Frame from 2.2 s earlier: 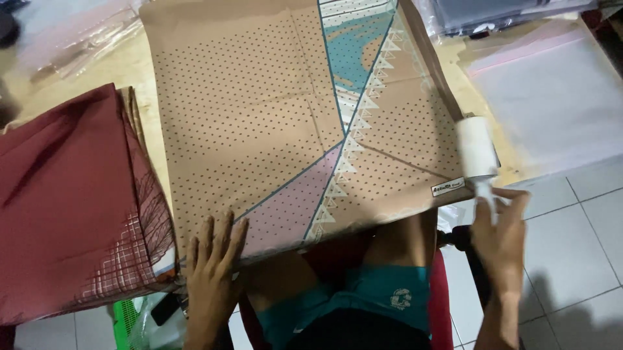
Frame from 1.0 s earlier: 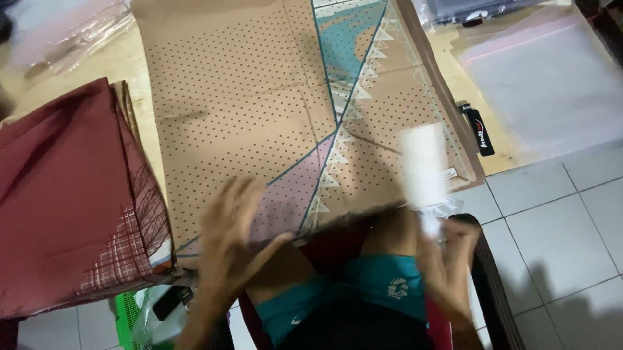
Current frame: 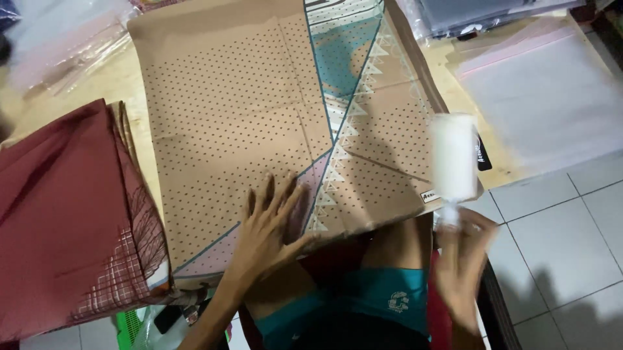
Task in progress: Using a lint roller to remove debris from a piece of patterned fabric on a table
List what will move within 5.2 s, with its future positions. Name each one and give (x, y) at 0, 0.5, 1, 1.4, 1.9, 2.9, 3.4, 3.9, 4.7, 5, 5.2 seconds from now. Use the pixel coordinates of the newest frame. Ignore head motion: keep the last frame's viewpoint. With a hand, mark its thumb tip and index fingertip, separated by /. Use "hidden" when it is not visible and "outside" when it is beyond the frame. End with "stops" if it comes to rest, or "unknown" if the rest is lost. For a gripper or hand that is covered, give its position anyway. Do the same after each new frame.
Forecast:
white lint roller: (454, 175) (332, 144) (429, 107) (425, 134) (431, 134) (455, 155) (365, 214) (489, 185) (520, 211) (478, 195) (356, 152)
left hand: (320, 234)/(303, 179) (314, 167)/(294, 113) (315, 170)/(293, 113) (314, 173)/(290, 112) (314, 172)/(290, 112) (312, 171)/(288, 111) (336, 217)/(322, 151) (341, 244)/(334, 173) (342, 240)/(334, 173) (345, 239)/(340, 174) (317, 223)/(306, 168)
right hand: (451, 226)/(463, 214) (346, 179)/(346, 164) (427, 145)/(435, 133) (422, 185)/(435, 165) (433, 174)/(439, 162) (458, 198)/(471, 186) (384, 262)/(386, 245) (481, 231)/(496, 218) (497, 251)/(514, 248) (459, 243)/(475, 232) (364, 213)/(375, 196)

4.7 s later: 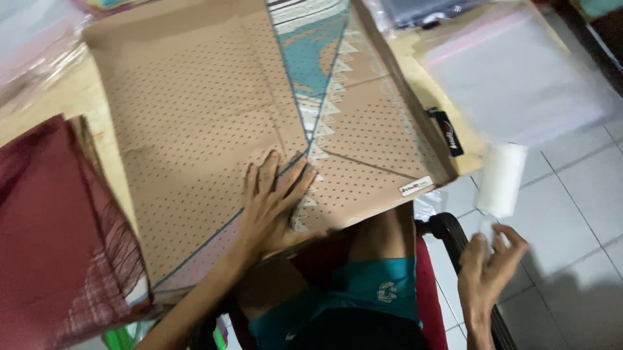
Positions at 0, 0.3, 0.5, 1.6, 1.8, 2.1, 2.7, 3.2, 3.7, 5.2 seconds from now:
white lint roller: (497, 194) (456, 182) (334, 148) (288, 103) (286, 96) (286, 111) (283, 114) (284, 117) (299, 166) (230, 143)
left hand: (328, 237)/(315, 170) (331, 237)/(321, 172) (302, 222)/(286, 168) (245, 218)/(233, 178) (245, 178)/(224, 145) (239, 173)/(212, 127) (239, 177)/(213, 127) (232, 89)/(248, 65) (253, 98)/(253, 67) (254, 265)/(225, 225)
right hand: (478, 235)/(494, 230) (441, 230)/(456, 219) (347, 209)/(357, 190) (324, 137)/(319, 112) (315, 114)/(315, 103) (315, 118)/(317, 110) (315, 117)/(310, 107) (321, 117)/(301, 99) (336, 153)/(320, 148) (265, 157)/(265, 140)

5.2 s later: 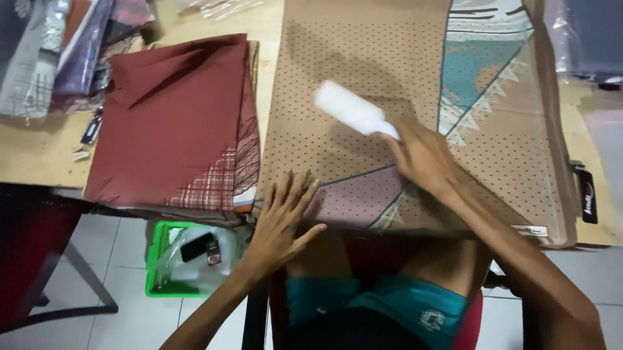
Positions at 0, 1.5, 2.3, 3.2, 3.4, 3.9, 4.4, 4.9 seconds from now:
white lint roller: (358, 114) (269, 249) (419, 193) (476, 207) (549, 217) (402, 150) (327, 130) (472, 134)
left hand: (328, 227)/(321, 180) (288, 92)/(300, 73) (319, 191)/(309, 141) (322, 190)/(310, 141) (323, 189)/(312, 140) (307, 146)/(298, 106) (302, 110)/(292, 82) (300, 111)/(290, 83)
right hand: (383, 138)/(388, 125) (320, 264)/(306, 239) (415, 234)/(412, 231) (480, 252)/(464, 251) (536, 259)/(524, 256) (396, 204)/(385, 194) (329, 173)/(322, 167) (452, 173)/(442, 169)

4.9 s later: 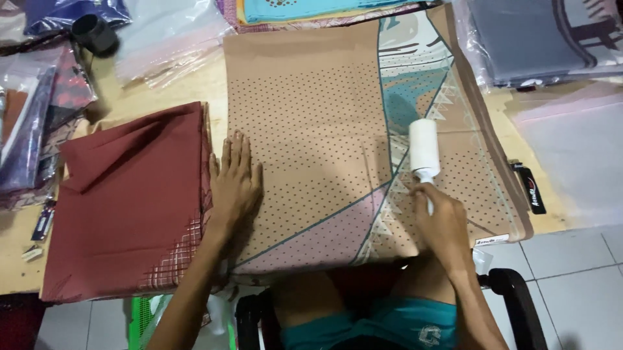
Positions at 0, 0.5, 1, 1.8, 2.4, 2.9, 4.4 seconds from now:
white lint roller: (424, 160) (399, 175) (546, 206) (602, 254) (593, 237) (594, 231) (569, 201)
left hand: (262, 164)/(247, 138) (257, 164)/(243, 135) (261, 169)/(236, 136) (251, 279)/(220, 282) (250, 276)/(251, 292) (258, 275)/(236, 269) (255, 249)/(248, 243)
right hand: (416, 200)/(405, 196) (402, 218)/(394, 211) (509, 243)/(495, 239) (534, 240)/(539, 234) (522, 232)/(517, 239) (521, 230)/(524, 227) (510, 214)/(514, 216)

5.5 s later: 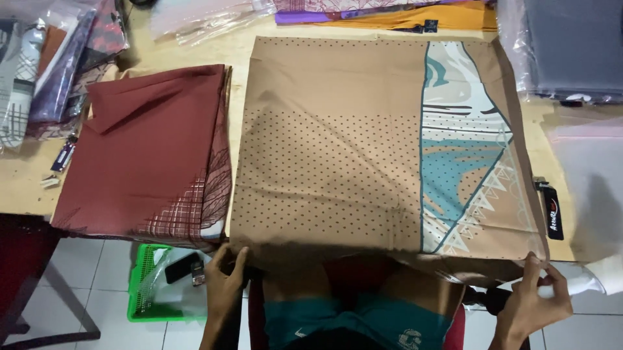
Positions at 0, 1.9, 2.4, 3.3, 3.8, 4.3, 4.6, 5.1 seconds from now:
white lint roller: (596, 277) hidden hidden (622, 164) (601, 141) (615, 136) outside (601, 175)
tan dotted patterned scarf: (387, 190) (414, 255) (393, 251) (374, 246) (377, 209) (390, 216) (399, 213) (390, 215)
left hand: (247, 249)/(248, 246) (149, 147)/(128, 114) unknown
right hand: (535, 256)/(536, 261) outside unknown

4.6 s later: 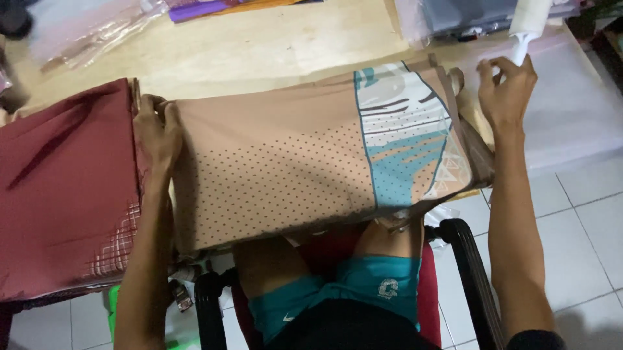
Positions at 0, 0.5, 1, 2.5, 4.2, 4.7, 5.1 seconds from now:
white lint roller: (528, 23) (476, 69) (459, 89) stops
tan dotted patterned scarf: (326, 165) (310, 166) (279, 180) (290, 207) (224, 250) (212, 247) (192, 223)
left hand: (168, 103)/(168, 103) (82, 90)/(78, 86) (25, 113)/(20, 120) (96, 231)/(84, 214) unknown
right hand: (486, 63)/(482, 68) (493, 105)/(504, 91) (394, 93)/(417, 75) (383, 112)/(385, 85) (445, 134)/(432, 127) (335, 183)/(347, 173) (321, 166)/(334, 166)

